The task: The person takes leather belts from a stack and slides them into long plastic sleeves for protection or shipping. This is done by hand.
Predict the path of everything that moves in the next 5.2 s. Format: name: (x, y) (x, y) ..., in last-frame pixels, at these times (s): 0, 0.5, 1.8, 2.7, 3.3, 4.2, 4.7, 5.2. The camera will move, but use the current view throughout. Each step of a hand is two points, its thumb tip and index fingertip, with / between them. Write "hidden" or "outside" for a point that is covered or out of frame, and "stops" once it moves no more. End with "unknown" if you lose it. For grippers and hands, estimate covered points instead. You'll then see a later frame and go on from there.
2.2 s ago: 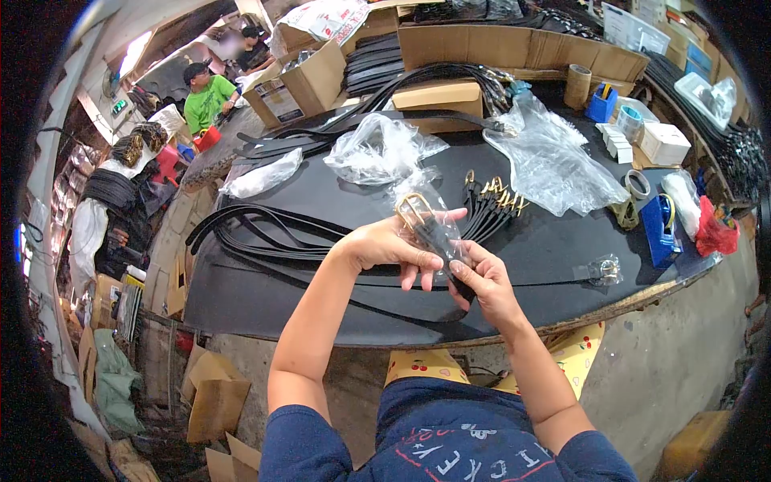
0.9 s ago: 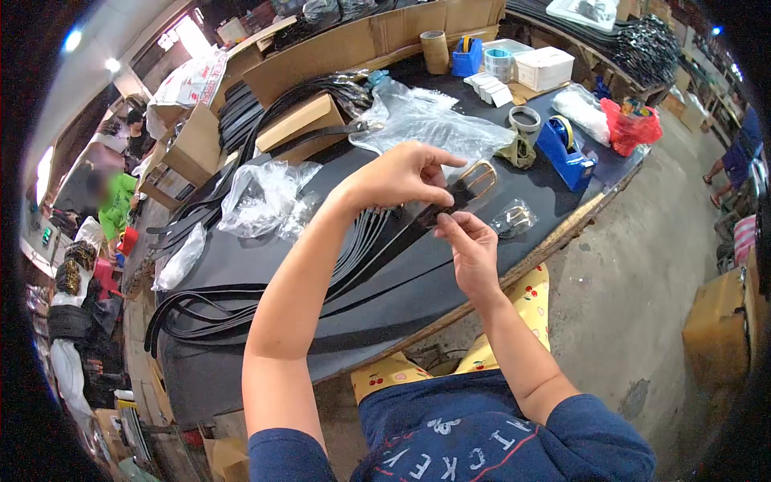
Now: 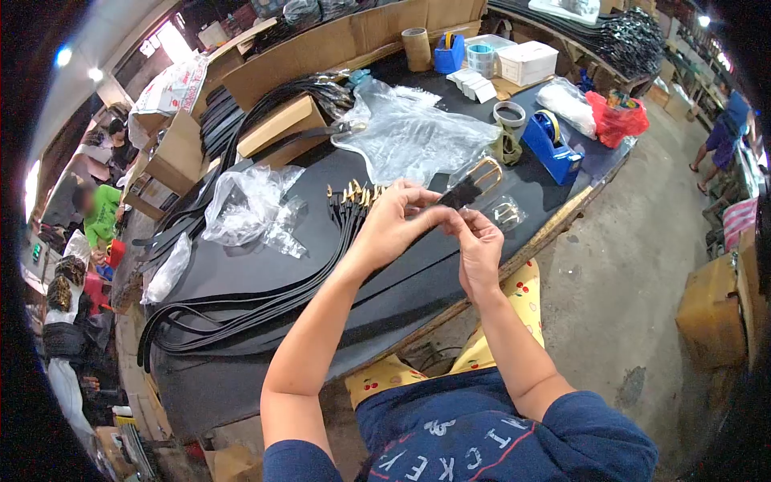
black leather belt with gold buckle: (371, 275) (366, 267) (389, 269) (411, 238) (415, 238) (402, 238) (331, 312) (346, 308)
small clear plastic sleeve: (473, 184) (481, 184) (498, 185) (483, 174) (482, 176) (468, 166) (464, 165) (471, 172)
strip of clear tape: hidden hidden hidden (567, 154) (576, 159) (573, 164) (496, 208) (451, 203)
left hand: (438, 211)/(438, 199) (442, 205)/(444, 197) (458, 208)/(458, 204) (447, 203)/(447, 201) (449, 202)/(448, 200) (432, 197)/(432, 195) (436, 193)/(438, 190) (444, 201)/(445, 196)
right hand: (451, 213)/(452, 212) (452, 218)/(453, 209) (466, 204)/(468, 197) (573, 150)/(574, 156) (586, 164)/(581, 162) (576, 167)/(576, 169) (500, 211)/(524, 159) (454, 201)/(475, 154)

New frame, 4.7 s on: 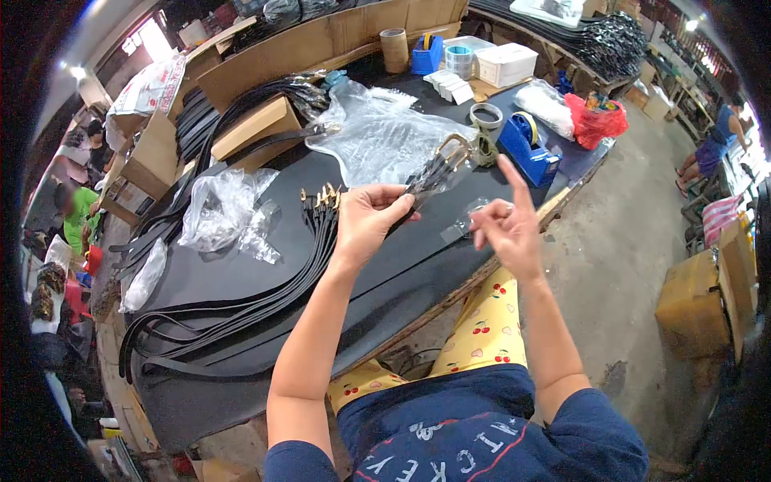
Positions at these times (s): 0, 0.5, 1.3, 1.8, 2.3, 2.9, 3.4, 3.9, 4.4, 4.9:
black leather belt with gold buckle: (307, 321) (312, 326) (310, 323) (339, 291) (348, 288) (288, 313) (278, 331) (281, 324) (306, 267) (300, 302)
small clear plastic sleeve: (440, 169) (446, 177) (446, 178) (435, 176) (449, 180) (448, 185) (450, 210) (458, 184) (465, 163) (461, 189)
strip of clear tape: (472, 212) (426, 207) (428, 201) (411, 202) (422, 208) (422, 214) hidden hidden hidden hidden
left hand: (411, 197)/(413, 194) (420, 206)/(420, 200) (424, 210)/(424, 200) (401, 203)/(404, 194) (408, 210)/(406, 186) (414, 212)/(401, 179) (426, 229)/(415, 187) (442, 243)/(437, 201) (238, 324)/(239, 311) (116, 408)/(112, 394)
right hand: (476, 215)/(501, 162) (430, 205)/(452, 157) (434, 204)/(472, 164) (450, 203)/(471, 177) (435, 212)/(425, 204) (439, 230)/(443, 225) (446, 238)/(434, 215) (468, 248)/(466, 235) (473, 171)/(469, 166) (456, 198)/(447, 192)

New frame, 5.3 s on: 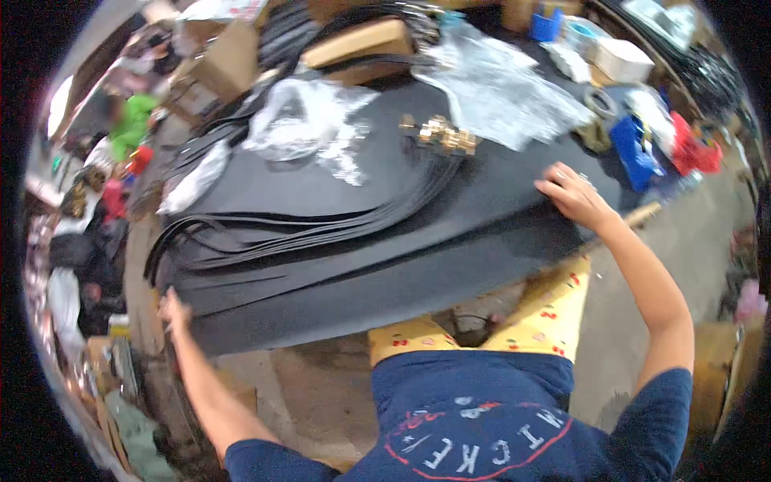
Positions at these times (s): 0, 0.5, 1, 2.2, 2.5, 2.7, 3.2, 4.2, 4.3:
black leather belt with gold buckle: (367, 251) (346, 270) (338, 295) stops
small clear plastic sleeve: (581, 183) (582, 194) (579, 202) stops
small clear plastic sleeve: hidden (342, 165) (366, 155) (432, 195) (429, 189) (426, 186) (416, 187) (388, 175) (384, 170)
left hand: (185, 308)/(170, 292) (317, 162)/(306, 161) (333, 147)/(328, 152) (427, 201)/(433, 193) (420, 199)/(425, 199) (424, 201)/(426, 203) (413, 204)/(413, 198) (381, 184)/(399, 177) (378, 180)/(395, 173)
right hand: (556, 195)/(542, 186) (540, 227)/(533, 194) (465, 213)/(470, 179) (465, 190)/(455, 198) (460, 195)/(450, 204) (458, 193)/(449, 204) (464, 155)/(469, 177) (489, 152)/(472, 144) (481, 155)/(459, 139)

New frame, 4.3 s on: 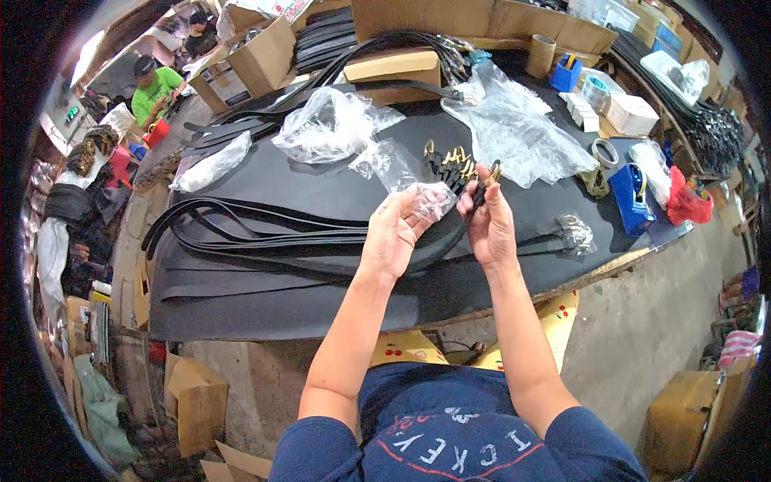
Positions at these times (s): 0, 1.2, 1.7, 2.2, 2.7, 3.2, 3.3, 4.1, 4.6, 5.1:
black leather belt with gold buckle: (416, 265) (368, 290) (368, 293) (335, 287) (328, 289) (330, 291) (330, 292) (337, 312) (378, 295) (397, 312)
small clear plastic sleeve: (412, 184) (389, 165) (393, 167) (347, 184) (340, 192) (351, 193) (351, 193) (375, 189) (385, 181) (391, 186)
left hand: (407, 191)/(422, 189) (370, 154)/(380, 153) (399, 182)/(395, 175) (350, 188)/(354, 170) (342, 204)/(351, 195) (364, 212)/(368, 198) (361, 214)/(366, 196) (366, 180)/(380, 200) (393, 198)/(388, 225) (387, 201)/(363, 253)
right hand: (498, 184)/(480, 168) (425, 202)/(442, 183) (409, 208)/(438, 167) (399, 240)/(394, 236) (403, 246)/(397, 241) (394, 249)/(395, 245) (397, 249)/(396, 246) (407, 240)/(405, 243) (404, 244)/(409, 231) (429, 241)/(430, 200)

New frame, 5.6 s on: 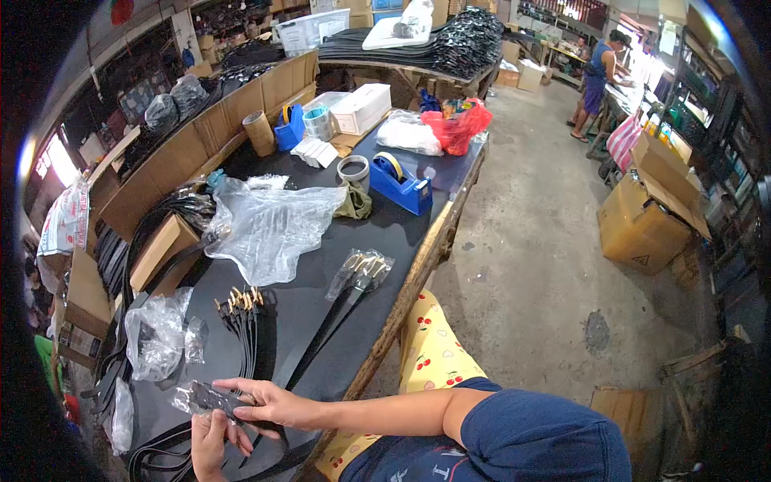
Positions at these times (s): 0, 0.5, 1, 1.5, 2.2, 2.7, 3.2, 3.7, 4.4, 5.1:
black leather belt with gold buckle: (275, 464) (273, 460) (239, 461) (238, 466) (248, 380) (268, 347) (270, 344) (275, 366) (274, 375) (260, 364)
small clear plastic sleeve: (196, 399) (202, 383) (200, 368) (203, 363) (301, 267) (334, 247) (326, 253) (322, 260) (333, 260) (336, 264)
left hand: (212, 405)/(229, 440) (226, 395)/(243, 427) (165, 349)/(187, 332) (208, 370)/(193, 342) (291, 277)/(288, 249) (306, 267)/(310, 271) (295, 270)/(300, 272) (295, 278)/(295, 274) (295, 285)/(290, 269) (297, 283)/(303, 284)
right hand: (233, 408)/(214, 382) (239, 402)/(225, 402) (240, 402)/(222, 375) (242, 402)/(228, 373) (288, 302)/(296, 314) (321, 277)/(323, 282) (314, 292)/(310, 288) stops

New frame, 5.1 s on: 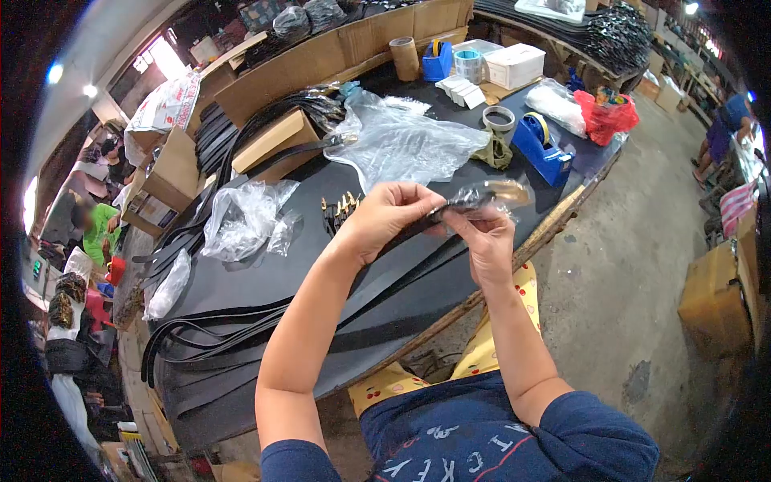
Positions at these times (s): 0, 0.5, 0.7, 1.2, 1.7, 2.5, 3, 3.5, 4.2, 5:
black leather belt with gold buckle: (364, 272) (367, 275) (372, 275) (390, 276) (401, 266) (404, 263) (399, 250) (393, 252) (336, 297) (336, 297)
small clear plastic sleeve: (484, 199) (487, 183) (485, 184) (476, 180) (481, 177) (473, 173) (466, 169) (469, 164) (482, 180) (482, 182)
strip of clear tape: hidden hidden hidden hidden hidden (568, 160) (572, 176) (568, 181) (460, 207) (460, 207)
left hand: (439, 203)/(442, 207) (442, 213)/(442, 198) (443, 213)/(445, 196) (446, 206)/(445, 197) (439, 205)/(440, 194) (437, 202)/(436, 193) (433, 198)/(431, 190) (434, 197)/(432, 181) (455, 213)/(439, 183) (460, 216)/(454, 191)
right hand: (450, 217)/(452, 208) (453, 208)/(458, 206) (454, 208)/(460, 210) (489, 206)/(488, 192) (561, 148)/(564, 156) (579, 161)/(575, 161) (576, 172)/(577, 176) (568, 173)/(568, 179) (468, 200)/(474, 211) (470, 202)/(474, 214)

